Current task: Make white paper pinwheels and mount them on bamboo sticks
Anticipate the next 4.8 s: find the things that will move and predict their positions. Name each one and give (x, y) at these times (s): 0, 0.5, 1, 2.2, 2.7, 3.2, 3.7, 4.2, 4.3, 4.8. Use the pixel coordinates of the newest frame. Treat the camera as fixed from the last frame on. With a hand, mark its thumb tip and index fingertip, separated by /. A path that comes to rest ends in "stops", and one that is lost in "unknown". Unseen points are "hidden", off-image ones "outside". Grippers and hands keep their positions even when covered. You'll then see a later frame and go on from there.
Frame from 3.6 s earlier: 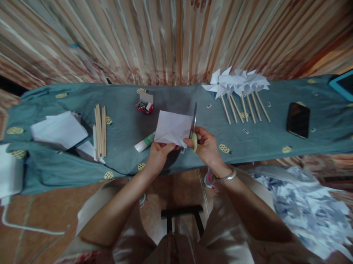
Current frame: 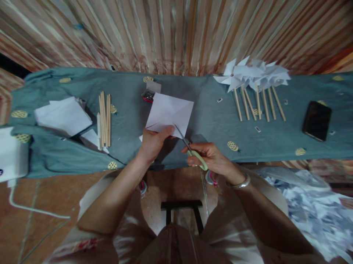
white paper square: (170, 116) (171, 116) (172, 117) (173, 119) (172, 120) (163, 113) (184, 133) (197, 138) (200, 136) (207, 123)
green-handled scissors: (190, 149) (190, 148) (190, 147) (189, 147) (189, 147) (192, 150) (214, 124) (222, 115) (227, 112) (238, 108)
left hand: (176, 126)/(170, 126) (177, 127)/(172, 128) (178, 128)/(172, 128) (179, 130)/(173, 130) (179, 131)/(172, 130) (169, 124)/(164, 123) (182, 143)/(180, 141) (192, 147)/(191, 147) (193, 146)/(187, 151) (184, 140)/(184, 143)
right hand: (186, 162)/(184, 156) (185, 162)/(183, 155) (185, 161)/(184, 155) (185, 160)/(184, 155) (183, 162)/(184, 156) (188, 166)/(187, 157) (214, 125)/(203, 126) (205, 121)/(210, 116) (208, 118)/(213, 113) (219, 109)/(225, 106)

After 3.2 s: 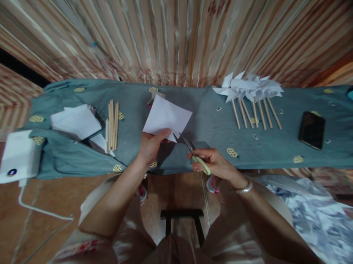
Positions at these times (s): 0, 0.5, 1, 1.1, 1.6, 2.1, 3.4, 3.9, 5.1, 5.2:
white paper square: (167, 120) (187, 138) (198, 143) (201, 141) (207, 130) (185, 127) (162, 113) (163, 114) (166, 117) (166, 117)
green-handled scissors: (194, 154) (214, 130) (221, 122) (225, 120) (236, 116) (212, 117) (183, 147) stops
left hand: (172, 130)/(167, 129) (184, 147)/(183, 145) (194, 151)/(192, 151) (194, 150)/(189, 155) (186, 144)/(186, 148) (183, 127)/(184, 123) (155, 113)/(160, 111) (157, 115)/(160, 111) (160, 116)/(166, 115) (160, 116)/(167, 116)
right hand: (190, 170)/(188, 161) (214, 131)/(204, 133) (206, 127)/(210, 123) (208, 125)/(213, 121) (218, 117)/(224, 115) (197, 116)/(202, 116) (177, 158)/(175, 154) stops

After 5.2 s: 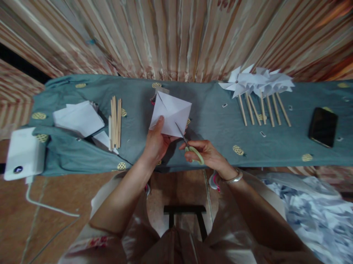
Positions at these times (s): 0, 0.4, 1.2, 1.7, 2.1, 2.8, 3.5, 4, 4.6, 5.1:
white paper square: (170, 114) (170, 114) (173, 116) (173, 116) (173, 117) (173, 116) (173, 116) (193, 132) (198, 138) (197, 126)
green-handled scissors: (189, 145) (188, 145) (188, 144) (188, 145) (188, 144) (188, 144) (211, 145) (226, 127) stops
left hand: (165, 113)/(172, 113) (164, 114)/(170, 111) (168, 114)/(173, 113) (169, 115)/(174, 114) (168, 115)/(174, 114) (167, 117)/(175, 113) (168, 115)/(170, 111) (190, 129)/(187, 126) (188, 126)/(192, 128) (204, 142)/(203, 141)
right hand: (182, 158)/(181, 152) (182, 156)/(181, 153) (183, 154)/(181, 152) (183, 155)/(182, 152) (183, 155)/(181, 152) (182, 156)/(183, 152) (209, 153)/(204, 154) (217, 131)/(214, 130) (211, 137)/(212, 130) (208, 130)/(213, 127)

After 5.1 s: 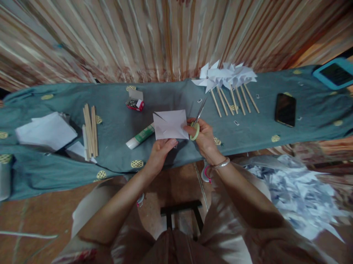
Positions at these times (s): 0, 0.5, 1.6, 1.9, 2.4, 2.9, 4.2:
white paper square: (171, 125) (160, 124) (156, 119) (156, 120) (155, 120) (157, 121) (160, 123)
green-handled scissors: (196, 122) (188, 129) (179, 148) stops
left hand: (177, 138)/(180, 138) (157, 126)/(159, 120) (152, 121)/(158, 115) (152, 121)/(158, 116) (151, 122)/(159, 116) (153, 124)/(159, 117) (157, 126)/(164, 120)
right hand: (182, 127)/(188, 124) (177, 132)/(180, 133) (174, 160)/(175, 158) (174, 160)/(174, 157) (174, 160)/(174, 157) (173, 162)/(174, 156) (173, 159)/(175, 156)

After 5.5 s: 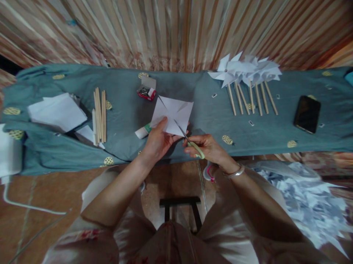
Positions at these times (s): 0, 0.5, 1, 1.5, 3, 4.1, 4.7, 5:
white paper square: (172, 116) (164, 110) (180, 120) (186, 126) stops
green-handled scissors: (189, 141) (198, 144) (210, 120) (207, 115) (211, 111) stops
green and white glue stick: (148, 128) (148, 128) (148, 128) (148, 128) (148, 128) (152, 123) (176, 122) (199, 108)
white glue stick cap: (140, 133) (140, 133) (140, 133) (140, 133) (140, 133) (139, 132) (161, 133) (162, 132)
left hand: (168, 118)/(175, 111) (160, 113)/(167, 105) (176, 121)/(181, 116) (181, 125)/(192, 123) (174, 143)/(176, 138) (145, 132)/(144, 128) (175, 134)/(174, 132) (171, 133)/(170, 128)
right hand: (183, 152)/(186, 150) (194, 160)/(194, 153) (213, 128)/(216, 117) (208, 122)/(211, 113) (185, 122)/(193, 109) (187, 118)/(191, 106) (176, 122)/(174, 123) (202, 104)/(199, 114)

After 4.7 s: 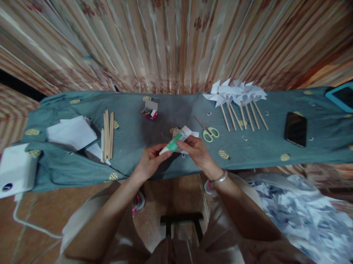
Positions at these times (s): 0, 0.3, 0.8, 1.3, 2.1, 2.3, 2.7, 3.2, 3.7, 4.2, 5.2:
green and white glue stick: (176, 142) (196, 129) (196, 134) (185, 139) (183, 141) (187, 143) (204, 135) (199, 134) (193, 127) (190, 129) (191, 133)
white glue stick cap: (163, 151) (164, 149) (162, 142) (162, 132) stops
left hand: (175, 152)/(174, 149) (172, 150)/(172, 145) (168, 143)/(170, 133) (178, 148)/(174, 140) (179, 149)/(174, 143) (183, 152)/(177, 141) (187, 165)/(189, 151) stops
right hand: (176, 142)/(175, 142) (198, 126)/(196, 133) (201, 128)/(199, 132) (188, 141)/(184, 140) (200, 132)/(190, 139) (192, 140)/(188, 140) (196, 136)/(198, 142) (188, 137)/(196, 143) (185, 133)/(191, 134) (182, 136)/(188, 136) (183, 141)/(188, 138)

